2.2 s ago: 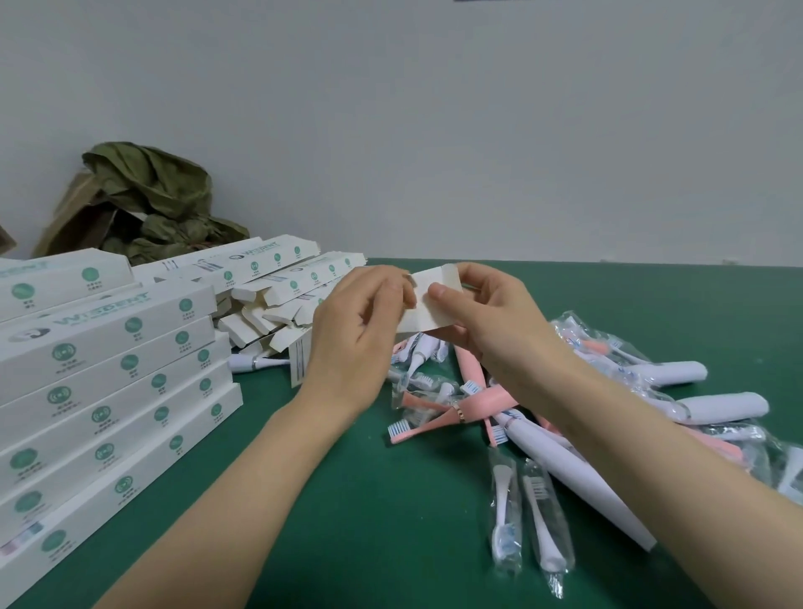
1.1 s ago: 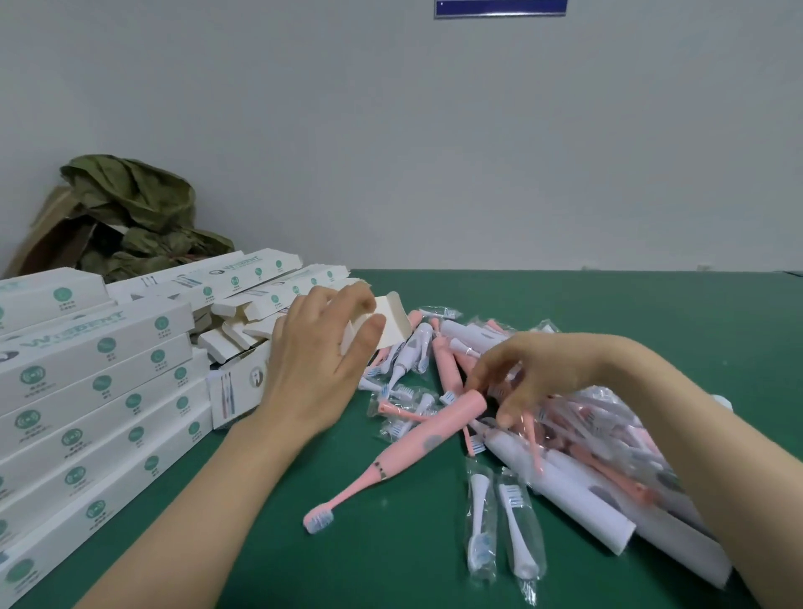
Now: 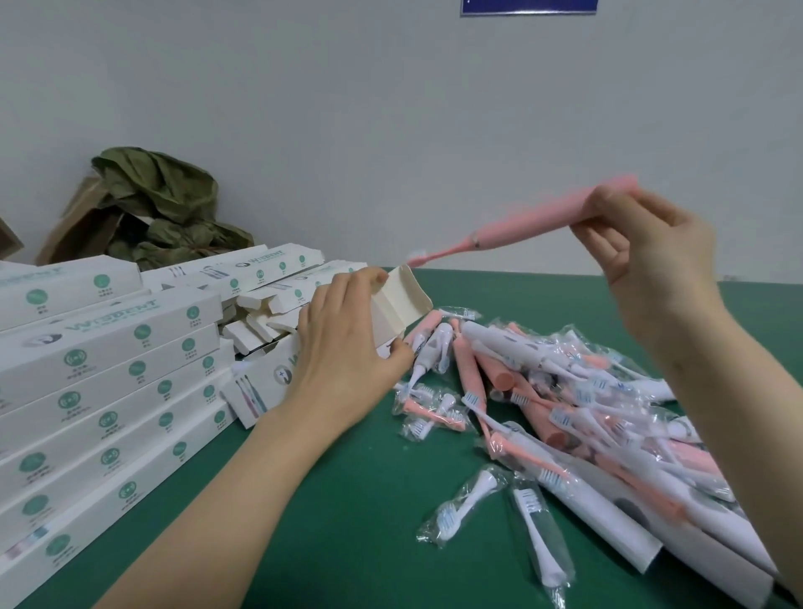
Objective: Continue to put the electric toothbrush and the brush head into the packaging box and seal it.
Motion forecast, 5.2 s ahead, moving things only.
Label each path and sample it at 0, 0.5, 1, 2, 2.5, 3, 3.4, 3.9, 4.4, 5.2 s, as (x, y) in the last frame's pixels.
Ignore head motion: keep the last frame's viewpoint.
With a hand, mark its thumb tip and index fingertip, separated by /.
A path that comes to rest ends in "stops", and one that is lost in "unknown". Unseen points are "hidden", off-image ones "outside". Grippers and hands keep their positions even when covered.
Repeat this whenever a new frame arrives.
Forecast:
white toothbrush packaging box: (329, 352) (316, 340) (328, 335) (324, 324) (343, 339) (323, 312) (348, 328) (344, 334) (348, 334) (351, 340)
pink electric toothbrush: (533, 222) (475, 221) (408, 284) (363, 298) (399, 330) (397, 327) (395, 325) (392, 322) (399, 325) (405, 330)
wrapped pink brush head: (433, 414) (433, 414) (433, 414) (434, 341) (416, 310) (361, 260) (392, 287) hidden hidden hidden
left hand: (412, 329)/(384, 274) (373, 310)/(348, 256) (409, 321)/(384, 261) (384, 307)/(356, 252) (411, 346)/(398, 277) (389, 312)/(351, 244) (411, 328)/(385, 255) (409, 330)/(381, 267) (405, 333)/(383, 269) (413, 339)/(388, 275)
right hand: (589, 202)/(594, 201) (540, 198)/(540, 191) (438, 258)/(452, 216) (426, 327)/(411, 350) (410, 304)/(427, 323) (360, 271)/(354, 225) (386, 272)/(394, 267) (522, 344)/(523, 336) (474, 360)/(476, 348) (503, 422)/(508, 388)

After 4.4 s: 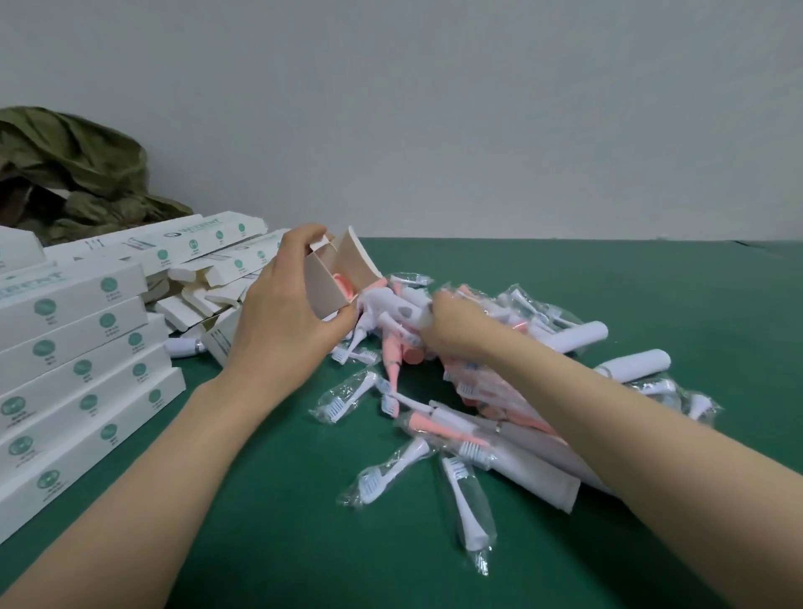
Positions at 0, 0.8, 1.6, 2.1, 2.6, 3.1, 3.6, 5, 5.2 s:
white toothbrush packaging box: (291, 301) (295, 306) (299, 306) (302, 309) (297, 298) (303, 304) (309, 293) stops
wrapped pink brush head: (445, 434) (445, 434) (387, 274) (367, 269) (355, 244) (342, 254) hidden hidden hidden
left hand: (352, 297)/(324, 231) (360, 304)/(330, 238) (368, 313)/(342, 238) (372, 323)/(358, 238) (367, 300)/(337, 226) (371, 305)/(345, 228) (373, 295)/(338, 217) (371, 293)/(342, 235) (370, 285)/(335, 225)
right hand: (425, 323)/(427, 312) (452, 380)/(456, 347) (347, 265)/(358, 289) (365, 265)/(364, 262) (366, 264)/(361, 220) (341, 255)/(355, 233) (368, 239)/(379, 210) (377, 244)/(365, 203) (366, 251)/(362, 202)

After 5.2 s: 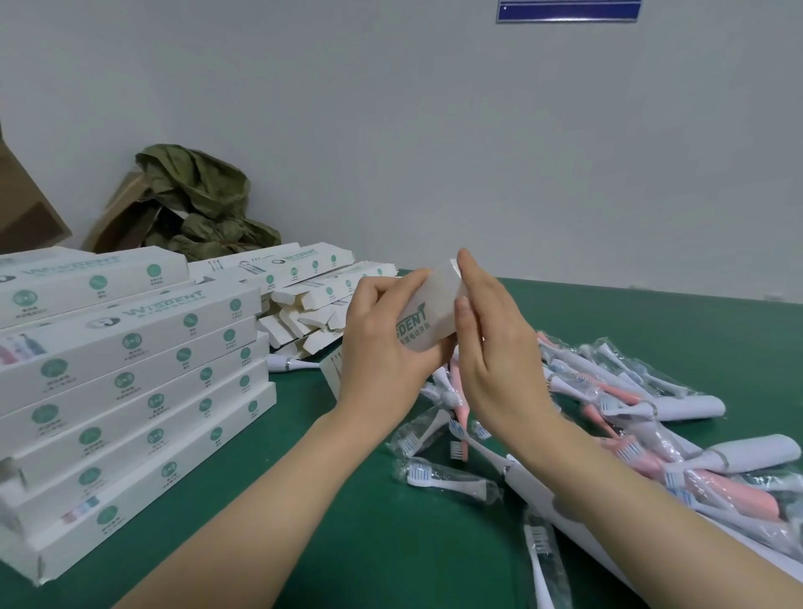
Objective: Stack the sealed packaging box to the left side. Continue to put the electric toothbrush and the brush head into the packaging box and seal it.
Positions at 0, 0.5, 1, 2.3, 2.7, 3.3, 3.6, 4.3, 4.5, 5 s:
white toothbrush packaging box: (397, 329) (279, 224) (152, 280) stops
white toothbrush packaging box: hidden (331, 276) (331, 276) (402, 287) (390, 285) (390, 285) (421, 289) (505, 315) (501, 320) (511, 317)
white toothbrush packaging box: hidden (345, 297) (345, 297) (425, 300) (402, 300) (402, 300) (416, 308) (459, 316) stops
white toothbrush packaging box: hidden hidden hidden (339, 264) (339, 264) (339, 264) (380, 264) (431, 277) (420, 273) (408, 278)
left hand: (455, 327)/(427, 267) (321, 236)/(288, 217) (205, 288)/(174, 266) (391, 327)/(405, 289) (355, 243)/(336, 248) (367, 275)/(305, 273) (404, 292)/(347, 284) (451, 312)/(398, 294) (426, 297)/(384, 279) (402, 281)/(404, 276)
right hand: (458, 295)/(456, 248) (464, 368)/(453, 369) (451, 377)/(447, 394) (457, 374)/(452, 390) (456, 380)/(453, 397) (455, 373)/(449, 381) (459, 377)/(449, 385) (459, 376)/(449, 382) (489, 322)/(487, 300) (511, 320)/(514, 322)

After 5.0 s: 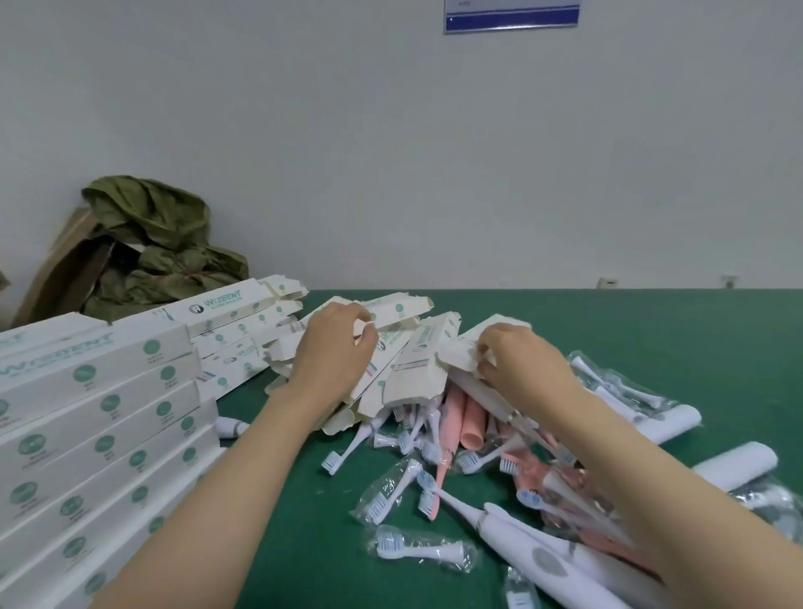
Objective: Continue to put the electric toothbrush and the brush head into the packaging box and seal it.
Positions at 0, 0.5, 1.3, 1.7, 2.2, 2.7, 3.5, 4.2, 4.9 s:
white toothbrush packaging box: (483, 345) (443, 256) (360, 319) (357, 331) (393, 326) (395, 298) (346, 386) (338, 398) (314, 412)
white toothbrush packaging box: (370, 316) (316, 336) hidden hidden hidden hidden hidden hidden hidden
left hand: (365, 318)/(368, 311) (514, 279)/(436, 180) (443, 333)/(383, 258) (421, 333)/(395, 268) (381, 351)/(306, 286) (405, 358)/(362, 320) (392, 344)/(401, 334) (429, 404)/(409, 327) (397, 388)/(381, 319)
right hand: (483, 350)/(487, 350) (515, 223)/(502, 234) (416, 287)/(397, 227) (372, 328)/(396, 237) (450, 292)/(418, 343) (387, 291)/(389, 291) (411, 327)/(408, 355) (407, 324)/(400, 360) (451, 523)/(470, 511)

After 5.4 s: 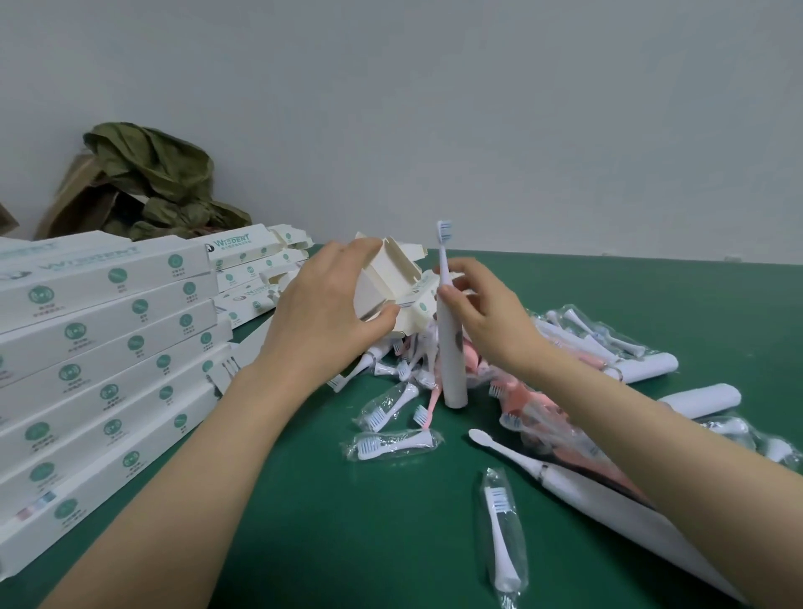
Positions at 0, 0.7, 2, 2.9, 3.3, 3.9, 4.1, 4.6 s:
white toothbrush packaging box: (320, 320) (318, 314) (318, 301) (344, 306) (334, 299) (320, 295) (322, 295) (320, 303)
white electric toothbrush: (450, 333) (505, 265) (365, 275) hidden hidden hidden (363, 279) (363, 278)
wrapped white brush head: (394, 445) (394, 445) (394, 445) (424, 228) (395, 237) (366, 267) hidden hidden
wrapped white brush head: (389, 407) (389, 407) (389, 407) (389, 407) (389, 407) (389, 407) (389, 407) (373, 338)
left hand: (390, 301)/(377, 241) (393, 306)/(372, 247) (386, 281)/(348, 221) (423, 305)/(377, 224) (417, 294)/(367, 216) (399, 287)/(351, 215) (389, 288)/(338, 218) (399, 289)/(346, 218)
right hand: (441, 276)/(433, 268) (504, 285)/(478, 255) (403, 313)/(403, 315) (404, 224)/(423, 226) (385, 238)/(399, 210) (404, 272)/(363, 259) (398, 341)/(382, 335) (374, 323)/(366, 309)

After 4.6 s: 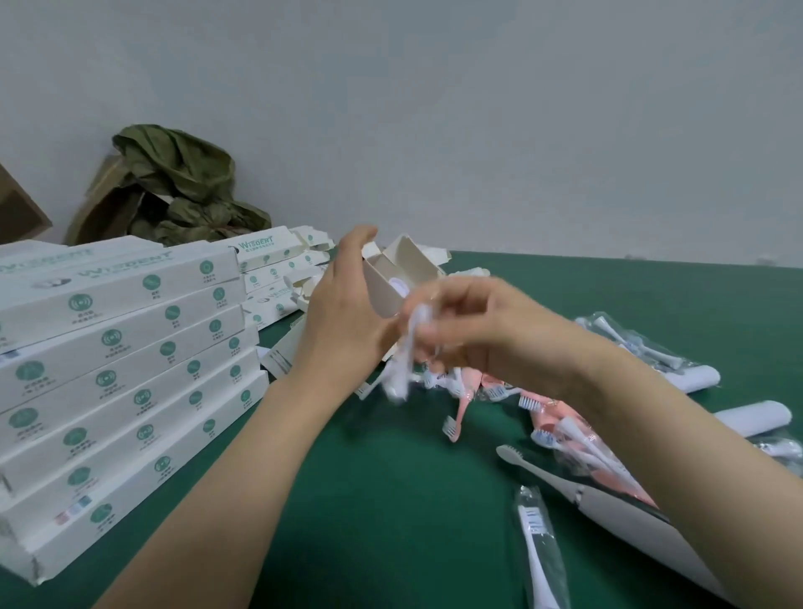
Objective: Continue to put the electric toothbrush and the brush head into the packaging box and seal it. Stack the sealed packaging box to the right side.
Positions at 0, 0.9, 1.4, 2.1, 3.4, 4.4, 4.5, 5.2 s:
white toothbrush packaging box: (349, 311) (354, 304) (380, 281) (394, 295) (379, 309) (537, 276) (532, 280) (532, 280)
white electric toothbrush: (397, 289) (404, 280) (409, 274) (429, 282) hidden hidden hidden hidden
wrapped white brush head: (406, 352) (402, 248) hidden hidden hidden hidden hidden hidden
white toothbrush packaging box: hidden hidden hidden hidden hidden (447, 298) (446, 295) (435, 276)
left hand: (429, 298)/(376, 225) (429, 300)/(381, 219) (445, 292)/(376, 201) (462, 323)/(427, 246) (425, 315)/(396, 257) (418, 314)/(416, 293) (422, 315)/(420, 291) (421, 282)/(412, 253)
right hand: (408, 336)/(400, 321) (406, 238)/(419, 214) (430, 249)/(416, 241) (449, 258)/(412, 258) (440, 278)/(436, 238) (537, 292)/(564, 286) (532, 300)/(561, 296) (507, 277)/(510, 246)

